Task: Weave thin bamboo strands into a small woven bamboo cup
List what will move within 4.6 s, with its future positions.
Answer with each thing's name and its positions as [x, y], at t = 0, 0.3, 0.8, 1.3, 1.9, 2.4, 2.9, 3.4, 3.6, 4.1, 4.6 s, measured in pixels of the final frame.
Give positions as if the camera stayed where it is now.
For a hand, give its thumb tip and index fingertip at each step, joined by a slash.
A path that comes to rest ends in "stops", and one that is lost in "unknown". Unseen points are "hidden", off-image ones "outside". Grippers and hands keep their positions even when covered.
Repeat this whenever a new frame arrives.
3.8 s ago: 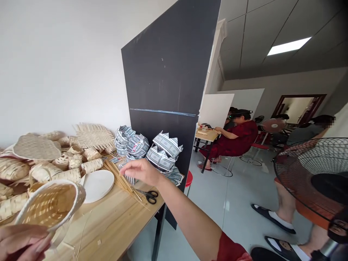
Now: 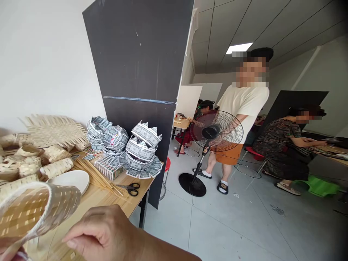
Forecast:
small woven bamboo cup: hidden hidden [22, 211] [8, 217] outside [9, 237] [2, 242] [2, 238] outside [15, 241] [11, 246]
thin white binding strand: [54, 239] [51, 245] outside outside outside outside outside outside outside outside outside
right hand: [62, 242]/[64, 252] [65, 239]/[64, 248] [58, 224]/[40, 236] [15, 239]/outside [85, 205]/[82, 206] [30, 247]/[2, 256] [36, 247]/outside [44, 243]/[14, 251] [50, 245]/[34, 260] [45, 251]/outside [51, 245]/[43, 253]

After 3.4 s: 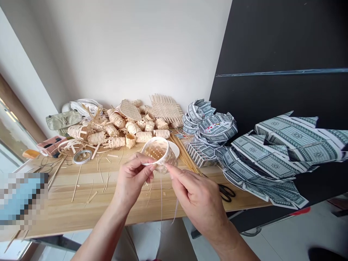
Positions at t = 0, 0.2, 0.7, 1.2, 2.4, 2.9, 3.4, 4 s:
small woven bamboo cup: [159, 154] [154, 152] [160, 159] [156, 161] [167, 177] [159, 185] [158, 164] [162, 159]
thin white binding strand: [176, 207] [177, 205] [170, 202] [164, 197] hidden hidden [233, 219] [177, 200]
left hand: [156, 165]/[156, 165] [155, 168]/[162, 167] [160, 174]/[166, 173] [155, 177]/[161, 176] [161, 191]/[162, 194] [150, 188]/[153, 198] [159, 169]/[156, 170] [161, 170]/[162, 170]
right hand: [178, 172]/[163, 164] [177, 176]/[167, 177] [171, 177]/[169, 187] [174, 176]/[168, 176] unknown

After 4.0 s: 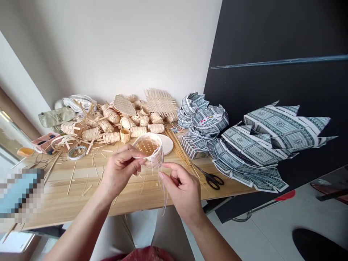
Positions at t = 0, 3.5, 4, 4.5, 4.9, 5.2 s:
small woven bamboo cup: [148, 150] [120, 175] [100, 166] [133, 169] [140, 174] [144, 179]
thin white binding strand: [164, 187] hidden hidden [165, 184] [151, 199] [171, 184]
left hand: [147, 160]/[149, 160] [117, 173]/[116, 174] [98, 160]/[98, 161] [132, 164]/[130, 165] [140, 168]/[138, 169] [144, 175]/[140, 174]

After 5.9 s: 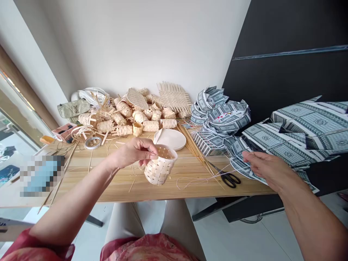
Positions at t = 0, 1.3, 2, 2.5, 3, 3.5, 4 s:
small woven bamboo cup: [160, 165] [171, 170] [163, 145] [166, 149] [166, 150] [173, 161] [179, 174]
thin white binding strand: [207, 176] [189, 184] [193, 173] [185, 178] [182, 178] [182, 182] [187, 181]
left hand: [161, 159]/[156, 159] [178, 160]/[171, 162] [157, 163]/[162, 162] [159, 168]/[164, 171] [158, 168]/[164, 170] [167, 171]/[174, 174] [173, 174]/[175, 180]
right hand: [242, 149]/[250, 157] [176, 162]/[178, 172] [230, 163]/[209, 162] [188, 154]/[182, 166] [188, 155]/[180, 166] [182, 159]/[179, 171] [182, 167]/[183, 176]

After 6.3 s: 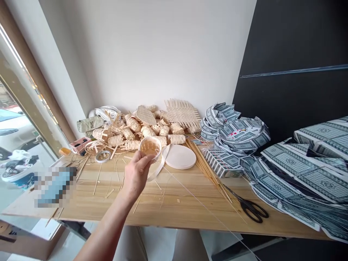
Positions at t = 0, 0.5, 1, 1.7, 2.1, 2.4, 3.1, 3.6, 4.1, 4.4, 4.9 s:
small woven bamboo cup: [150, 149] [127, 136] [157, 151] [161, 164] [167, 171] [168, 171] [166, 166] [165, 163] [163, 164] [170, 170] [168, 170]
thin white binding strand: hidden hidden hidden [158, 209] [156, 211] [154, 211] [171, 209] [174, 201] [169, 212] [170, 213] [170, 206]
left hand: [152, 160]/[157, 158] [130, 143]/[134, 140] [155, 163]/[159, 158] [157, 167]/[155, 169] [160, 171]/[159, 172] [162, 173]/[160, 174] [164, 175]/[165, 176] [166, 178]/[168, 180] [166, 179]/[169, 179] [169, 183]/[174, 184] [169, 187]/[176, 185]

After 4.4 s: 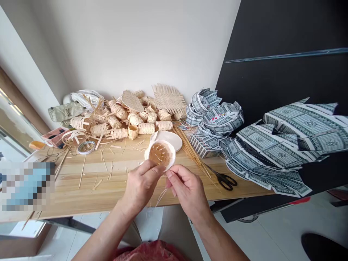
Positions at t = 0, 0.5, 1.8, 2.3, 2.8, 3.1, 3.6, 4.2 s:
small woven bamboo cup: [160, 156] [158, 155] [170, 170] [153, 175] [159, 176] [169, 167] [169, 147] [169, 152]
thin white binding strand: [161, 196] [161, 190] [190, 153] [212, 185] [233, 217] [187, 210] [174, 187] [176, 183]
left hand: [159, 169]/[164, 168] [160, 172]/[166, 170] [167, 175]/[162, 178] [151, 174]/[147, 176] [156, 172]/[157, 173] [162, 168]/[169, 170] [169, 159]/[173, 161] [165, 160]/[172, 160]
right hand: [169, 171]/[169, 182] [169, 159]/[169, 169] [238, 118]/[239, 120] unknown

